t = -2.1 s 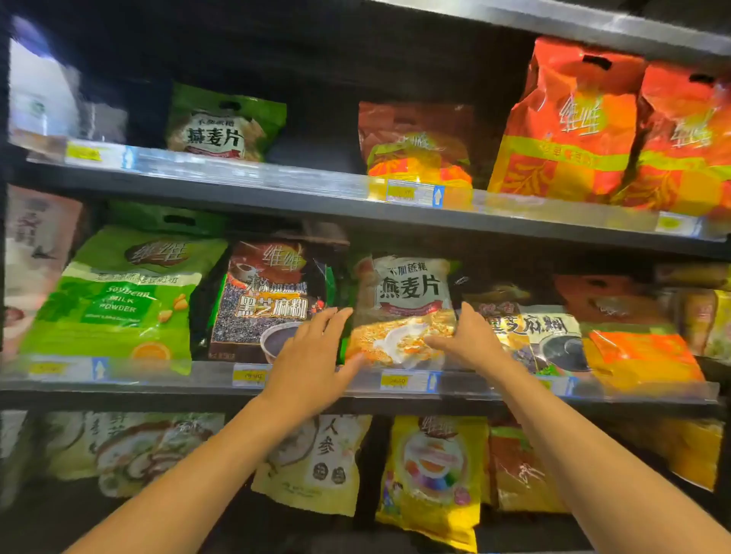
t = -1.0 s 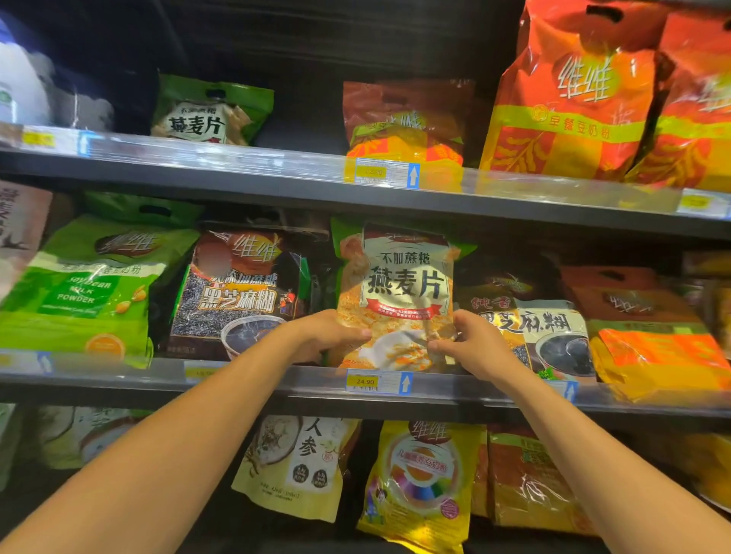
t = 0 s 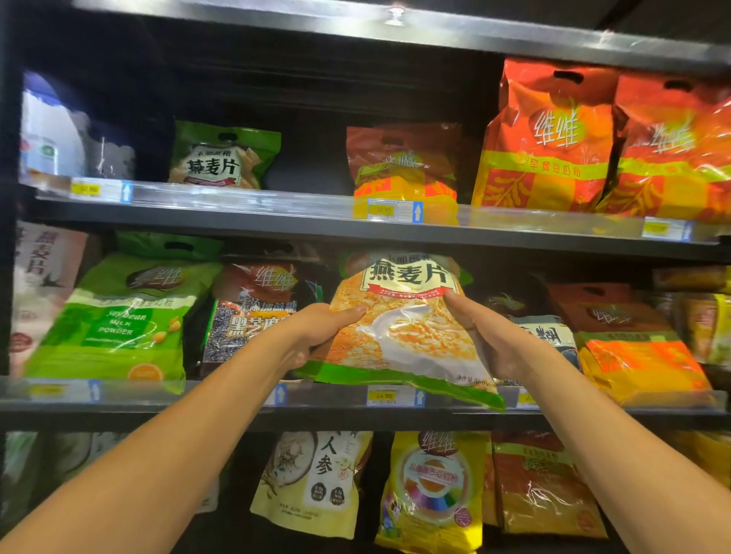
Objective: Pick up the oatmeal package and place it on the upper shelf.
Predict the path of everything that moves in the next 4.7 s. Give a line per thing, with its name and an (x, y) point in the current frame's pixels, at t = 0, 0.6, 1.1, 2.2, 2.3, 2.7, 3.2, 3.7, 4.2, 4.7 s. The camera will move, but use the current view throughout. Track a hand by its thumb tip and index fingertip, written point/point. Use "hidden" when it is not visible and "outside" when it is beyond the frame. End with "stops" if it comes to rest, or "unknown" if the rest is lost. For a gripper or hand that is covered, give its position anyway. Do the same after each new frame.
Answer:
oatmeal bag with green trim: (402, 326) (284, 350) (55, 216) (180, 128) (184, 128) (196, 149) (200, 165) (195, 162) (159, 158) (159, 158)
left hand: (367, 307)/(359, 331) (239, 332)/(254, 344) outside/(41, 239) (139, 110)/(141, 136) (147, 115)/(147, 140) (169, 163)/(162, 174) (170, 176)/(160, 181) (163, 177)/(147, 171) (129, 133)/(116, 86) (64, 199)/(60, 147)
right hand: (440, 295)/(426, 314) (342, 322)/(336, 349) (144, 185)/(161, 209) (202, 99)/(212, 120) (204, 103)/(215, 121) (218, 154)/(228, 155) (220, 165)/(234, 165) (212, 163)/(233, 161) (207, 148)/(214, 101) (191, 192)/(200, 141)

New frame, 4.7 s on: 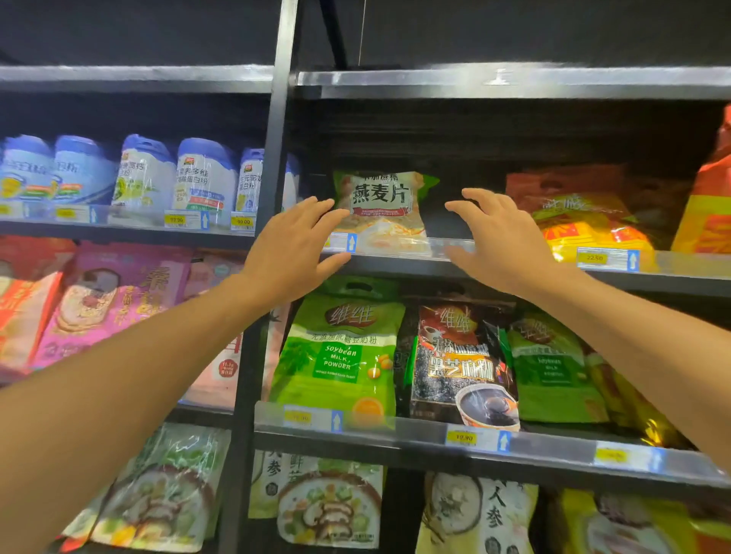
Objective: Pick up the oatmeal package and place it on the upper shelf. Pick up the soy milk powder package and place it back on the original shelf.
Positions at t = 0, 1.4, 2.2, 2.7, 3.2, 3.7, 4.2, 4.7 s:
green soy milk powder bag: (340, 354) (342, 347) (349, 340) (377, 385) (396, 494) (437, 548) (537, 514) (567, 423)
left hand: (345, 255)/(338, 211) (299, 345)/(290, 341) (280, 348)/(290, 360) (312, 358)/(327, 369) (335, 545)/(336, 515) outside (511, 517)/(517, 526) (577, 396)/(573, 404)
right hand: (447, 248)/(453, 202) (384, 342)/(380, 360) (391, 314)/(402, 318) (431, 361)/(423, 366) (506, 550)/outside outside outside outside/(706, 468)

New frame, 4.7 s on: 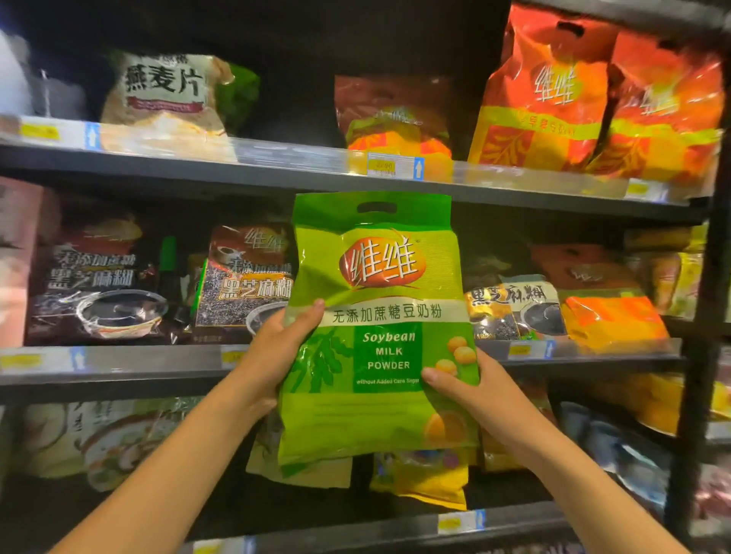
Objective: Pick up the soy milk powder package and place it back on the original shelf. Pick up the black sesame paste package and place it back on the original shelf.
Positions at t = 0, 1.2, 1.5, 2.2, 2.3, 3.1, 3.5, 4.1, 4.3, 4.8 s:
green soy milk powder bag: (377, 331) (400, 279) (396, 281) (390, 285) (390, 285) (386, 279) stops
left hand: (327, 299)/(333, 308) (372, 285)/(373, 280) (374, 303)/(372, 293) (368, 331)/(337, 290) (367, 335)/(338, 292) (369, 326)/(347, 313) (375, 314)/(345, 292) (295, 301)/(282, 267) (227, 281)/(190, 249) (225, 322)/(225, 310)
right hand: (430, 371)/(428, 350) (436, 293)/(433, 271) (427, 320)/(432, 293) (421, 338)/(436, 301) (425, 339)/(436, 302) (416, 319)/(436, 303) (416, 322)/(435, 295) (377, 309)/(390, 271) (317, 315)/(345, 275) (269, 322)/(304, 317)

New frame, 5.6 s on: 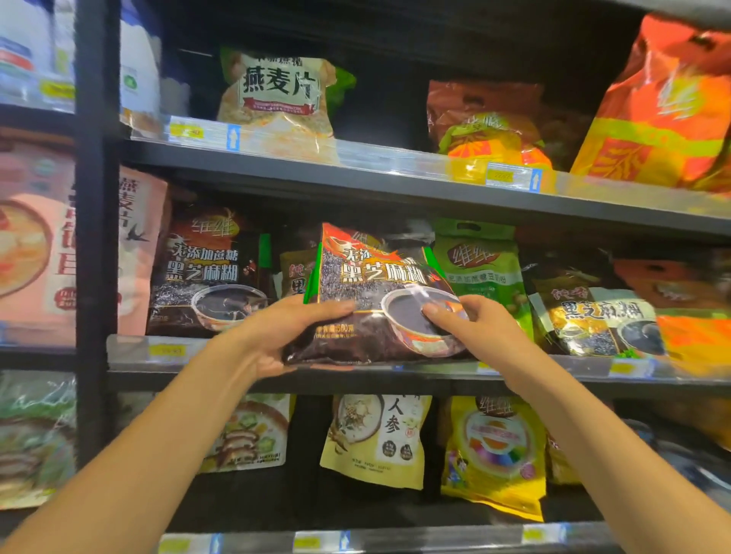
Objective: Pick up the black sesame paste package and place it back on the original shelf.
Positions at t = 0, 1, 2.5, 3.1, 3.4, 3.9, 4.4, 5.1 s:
black sesame paste bag with green edges: (375, 299) outside (239, 277) (246, 270) (245, 280) (238, 277) (235, 275) (232, 270)
left hand: (357, 316)/(356, 319) outside (176, 280)/(184, 284) (208, 293)/(180, 244) (206, 309)/(153, 244) (204, 318)/(151, 262) (200, 315)/(142, 258) (199, 321)/(140, 260)
right hand: (427, 307)/(438, 311) outside (235, 267)/(257, 291) (238, 273)/(264, 290) (237, 317)/(259, 305) (232, 328)/(266, 297) (229, 326)/(269, 306) (241, 321)/(274, 329)

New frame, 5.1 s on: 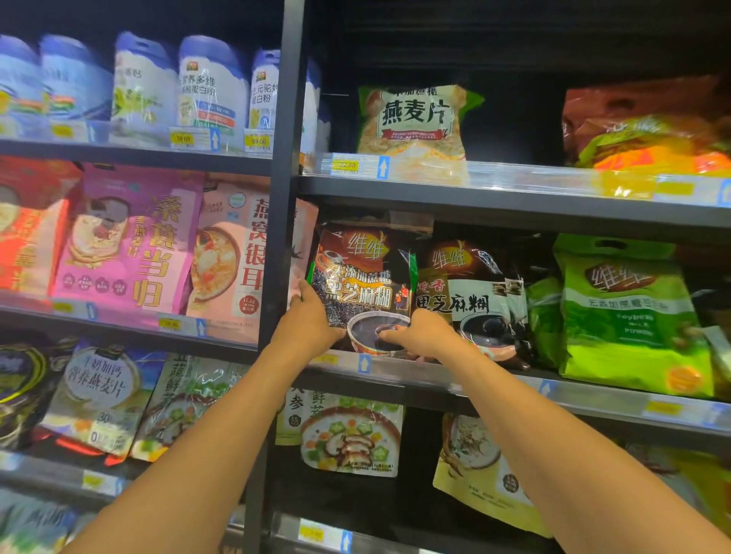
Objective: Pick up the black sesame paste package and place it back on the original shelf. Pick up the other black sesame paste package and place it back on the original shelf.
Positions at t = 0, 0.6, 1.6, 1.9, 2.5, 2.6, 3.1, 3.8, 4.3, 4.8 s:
black sesame paste bag with green edges: (362, 286) (347, 287) stops
left hand: (345, 331)/(300, 275) (428, 373)/(407, 300) outside outside outside outside outside outside outside outside
right hand: (379, 333)/(407, 344) (496, 388)/(509, 333) outside outside outside outside outside outside outside outside

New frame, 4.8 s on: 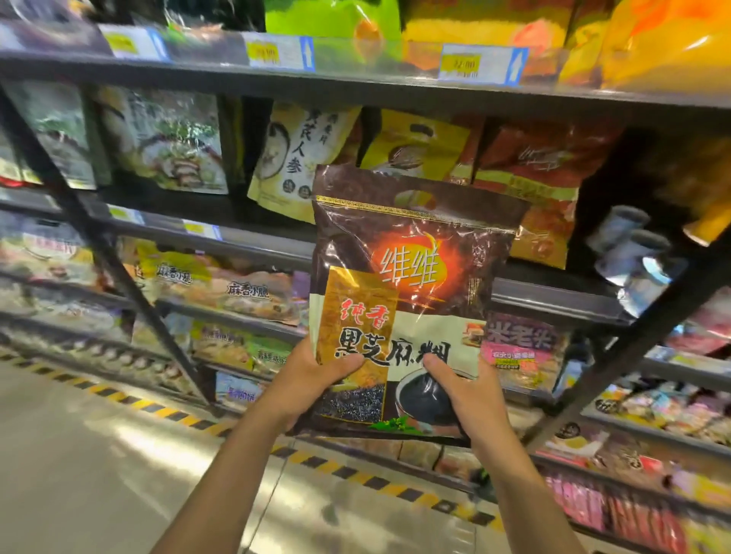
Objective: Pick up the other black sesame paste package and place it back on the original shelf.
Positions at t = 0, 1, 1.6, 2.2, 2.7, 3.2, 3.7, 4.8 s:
black sesame paste bag with white and gold label: (402, 306) (165, 305) (76, 260) (74, 118) outside outside outside outside
left hand: (365, 358)/(354, 341) (117, 353)/(123, 339) (22, 309)/(30, 296) (15, 156)/(36, 148) outside/(35, 22) outside outside (156, 35)/outside
right hand: (424, 357)/(431, 347) (186, 342)/(197, 332) (92, 303)/(107, 295) (100, 158)/(112, 151) (94, 24)/(121, 10) outside outside (203, 42)/(216, 13)

